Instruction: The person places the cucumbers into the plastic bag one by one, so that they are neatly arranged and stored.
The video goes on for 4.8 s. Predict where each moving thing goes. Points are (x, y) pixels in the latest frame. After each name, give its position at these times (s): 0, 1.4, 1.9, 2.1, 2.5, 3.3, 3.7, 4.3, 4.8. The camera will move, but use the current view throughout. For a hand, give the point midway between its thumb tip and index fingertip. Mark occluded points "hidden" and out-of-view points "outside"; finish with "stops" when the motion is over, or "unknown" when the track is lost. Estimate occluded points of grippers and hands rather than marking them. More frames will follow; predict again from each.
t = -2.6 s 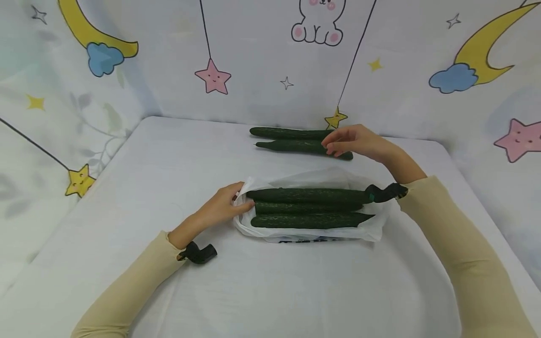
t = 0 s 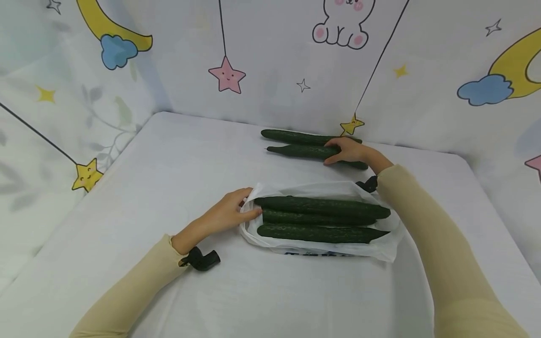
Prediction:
curved cucumber with tapered stem: (318, 152) (322, 147) (324, 147) (324, 149) (324, 153) (325, 166) (322, 183) (322, 206) (320, 216)
right hand: (327, 154) (332, 148) (335, 149) (335, 152) (336, 156) (341, 173) (341, 190) (342, 211) (340, 219)

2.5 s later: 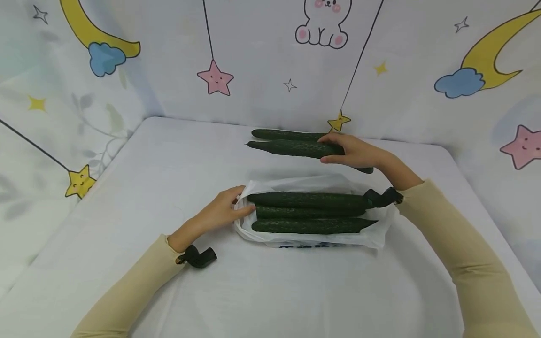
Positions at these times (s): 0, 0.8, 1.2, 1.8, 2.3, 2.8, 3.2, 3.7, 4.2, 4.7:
curved cucumber with tapered stem: (311, 149) (311, 161) (310, 177) (311, 199) (310, 208) (310, 210) stops
right hand: (323, 152) (328, 166) (328, 183) (329, 203) (328, 211) (327, 212) (327, 214) (331, 213) (335, 213) (335, 209)

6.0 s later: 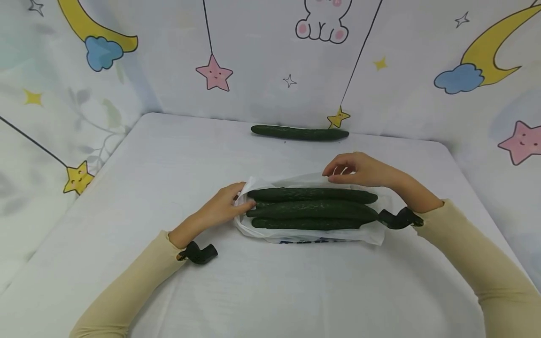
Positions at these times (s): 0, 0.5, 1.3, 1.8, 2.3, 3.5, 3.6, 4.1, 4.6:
right hand: (331, 180) (330, 165) (323, 128) (315, 126) (311, 135) (311, 138) (312, 138) (313, 134) (314, 131)

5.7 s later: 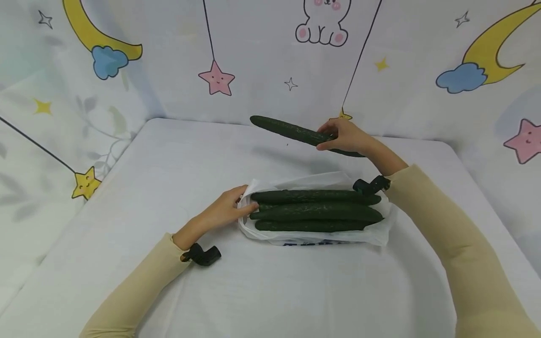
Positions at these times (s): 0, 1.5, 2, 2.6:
straight dark green cucumber: (309, 137) (309, 184) (310, 196) (311, 195)
right hand: (319, 140) (333, 188) (333, 197) (334, 196)

